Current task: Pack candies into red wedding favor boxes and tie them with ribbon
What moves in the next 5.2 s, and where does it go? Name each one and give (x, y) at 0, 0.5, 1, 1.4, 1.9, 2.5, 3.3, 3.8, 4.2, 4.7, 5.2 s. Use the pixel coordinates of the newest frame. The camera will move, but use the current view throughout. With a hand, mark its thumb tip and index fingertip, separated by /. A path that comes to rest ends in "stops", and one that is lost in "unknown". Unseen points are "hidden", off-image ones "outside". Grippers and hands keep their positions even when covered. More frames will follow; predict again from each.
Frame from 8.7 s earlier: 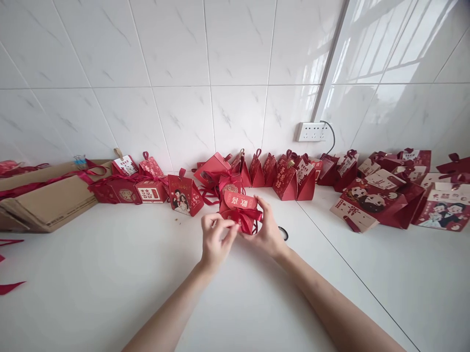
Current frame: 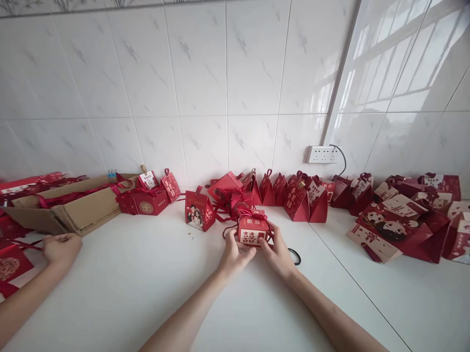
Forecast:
black hair tie: (293, 256) (293, 256) (293, 256) (293, 256) (293, 256) (293, 256) (293, 256) (293, 256) (280, 254) (292, 252) (302, 250)
left hand: (254, 247)/(240, 231) (240, 229)/(235, 228) (240, 229)/(238, 232) (240, 229)/(239, 232) (240, 230)/(239, 233) (237, 228)/(239, 233) (240, 232)/(240, 230) (245, 238)/(238, 225) (245, 237)/(237, 223) (248, 236)/(227, 218) (252, 245)/(226, 220)
right hand: (260, 234)/(264, 221) (267, 234)/(265, 227) (264, 236)/(265, 226) (264, 236)/(265, 226) (264, 236)/(265, 226) (266, 237)/(265, 230) (272, 230)/(271, 217) (262, 240)/(253, 247) (279, 230)/(278, 244) (269, 240)/(263, 243) (277, 248)/(274, 243)

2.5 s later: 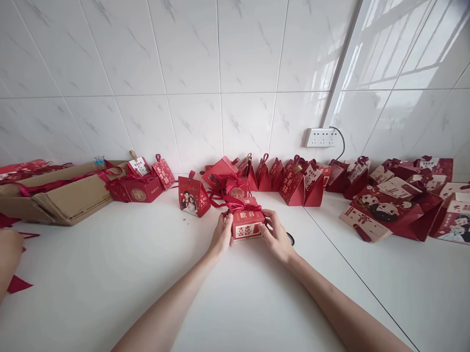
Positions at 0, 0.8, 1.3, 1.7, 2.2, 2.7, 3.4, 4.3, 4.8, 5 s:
red favor box with ribbon bow and cream panel: (248, 222) (247, 214) (245, 210) (250, 218) (241, 216) (241, 215) (242, 217) (248, 221) stops
black hair tie: (290, 240) (290, 240) (290, 240) (275, 238) (286, 235) (296, 233) hidden hidden (294, 225) (294, 225)
left hand: (232, 214)/(234, 219) (235, 217)/(234, 216) (240, 223)/(232, 212) (240, 223)/(231, 209) (243, 222)/(222, 205) (246, 230)/(221, 207) (246, 232)/(221, 204) (240, 238)/(232, 200) (238, 242)/(235, 200) (237, 242)/(235, 201)
right hand: (260, 222)/(260, 215) (267, 215)/(266, 202) (256, 225)/(248, 232) (274, 215)/(273, 228) (264, 225)/(258, 227) (272, 232)/(269, 228) (284, 231)/(279, 230) (281, 208)/(272, 219) (266, 219)/(273, 230) (266, 219)/(273, 230)

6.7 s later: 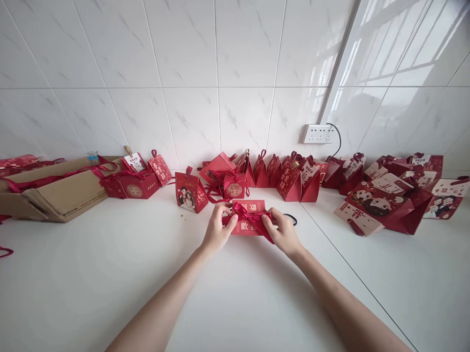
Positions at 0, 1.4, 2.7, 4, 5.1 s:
left hand: (235, 215)/(230, 216) (245, 232)/(242, 238) (241, 215)/(239, 212) (231, 210)/(233, 215) (232, 210)/(234, 214)
right hand: (263, 214)/(270, 225) (266, 212)/(268, 221) (250, 229)/(257, 206) (263, 210)/(267, 222) (263, 209)/(264, 220)

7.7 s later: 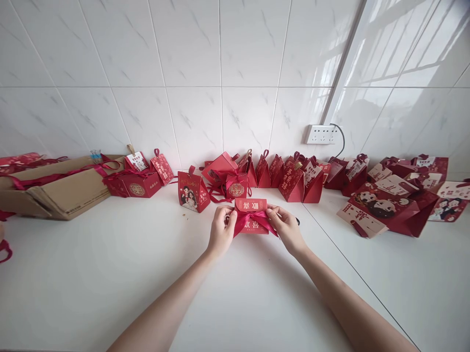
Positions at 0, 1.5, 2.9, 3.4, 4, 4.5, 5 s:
left hand: (234, 211)/(235, 215) (236, 212)/(234, 218) (241, 214)/(232, 200) unknown
right hand: (268, 209)/(271, 220) (269, 208)/(270, 218) (272, 213)/(274, 213) (234, 241)/(239, 257) (229, 250)/(240, 264) (229, 254)/(241, 267) (251, 235)/(256, 250)

